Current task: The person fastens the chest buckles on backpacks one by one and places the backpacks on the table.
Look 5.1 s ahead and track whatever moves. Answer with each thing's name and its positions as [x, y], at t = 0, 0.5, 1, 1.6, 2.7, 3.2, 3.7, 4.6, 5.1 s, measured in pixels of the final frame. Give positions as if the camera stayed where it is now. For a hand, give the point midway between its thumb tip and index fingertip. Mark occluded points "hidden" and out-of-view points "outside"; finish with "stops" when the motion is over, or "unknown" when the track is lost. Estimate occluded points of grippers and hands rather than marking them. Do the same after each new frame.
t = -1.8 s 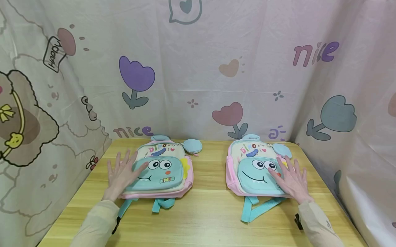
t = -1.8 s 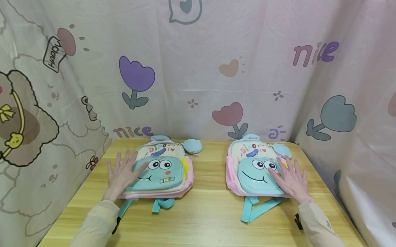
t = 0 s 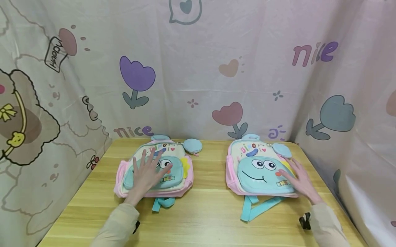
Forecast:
pink and teal dinosaur backpack: [260, 168] [260, 168] [260, 168] [260, 168] [263, 167] [265, 166] [266, 162] [272, 153] [275, 149]
right hand: [282, 165] [285, 168] [286, 170] [287, 171] [290, 168] [292, 164] [294, 154] [297, 139] [293, 133]

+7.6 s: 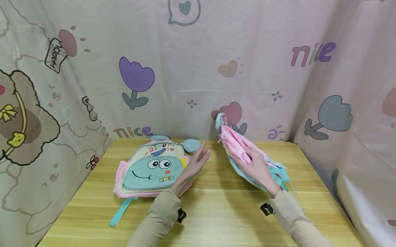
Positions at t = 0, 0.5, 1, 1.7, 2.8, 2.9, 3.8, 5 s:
pink and teal dinosaur backpack: [250, 158] [249, 163] [245, 168] stops
left hand: [204, 145] [201, 147] [199, 147] [210, 154] [238, 182] [238, 182] [240, 179] [234, 175]
right hand: [233, 155] [224, 168] [220, 180] [248, 169] [254, 173] stops

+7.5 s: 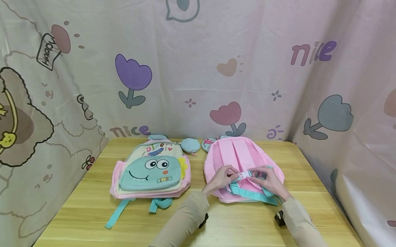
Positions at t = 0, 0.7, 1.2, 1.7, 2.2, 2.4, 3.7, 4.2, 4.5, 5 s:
left hand: [236, 177] [236, 177] [236, 178] [238, 178] [242, 179] [242, 179] [199, 154] [188, 163] [187, 169] [182, 161]
right hand: [246, 177] [245, 178] [244, 178] [244, 179] [248, 181] [248, 182] [256, 149] [249, 146] stops

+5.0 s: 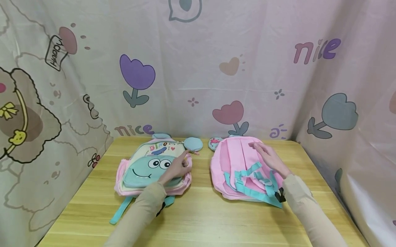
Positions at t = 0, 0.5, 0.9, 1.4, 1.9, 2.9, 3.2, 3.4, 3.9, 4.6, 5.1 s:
pink and teal dinosaur backpack: [156, 168] [155, 165] [156, 160] [156, 153] [155, 149] [150, 149] [148, 150] [147, 151] [154, 157] [163, 169] [165, 171]
left hand: [185, 159] [178, 146] [166, 132] [154, 121] [137, 115] [123, 119] [123, 121] [124, 124] [125, 136] [128, 166] [142, 156]
right hand: [249, 146] [251, 145] [251, 144] [250, 143] [250, 142] [247, 144] [247, 144] [248, 144] [241, 146] [236, 149] [228, 149]

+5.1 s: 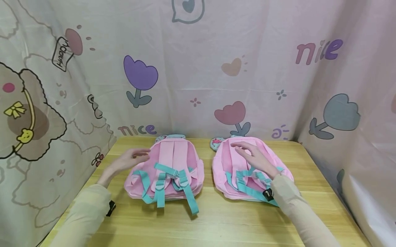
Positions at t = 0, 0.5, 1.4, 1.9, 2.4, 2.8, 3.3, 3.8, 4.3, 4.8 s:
left hand: [145, 155] [168, 168] [160, 174] [152, 176] [156, 175] [157, 175] stops
right hand: [229, 148] [207, 156] [178, 171] [170, 176] [168, 181] [170, 181] [171, 181] [172, 179] stops

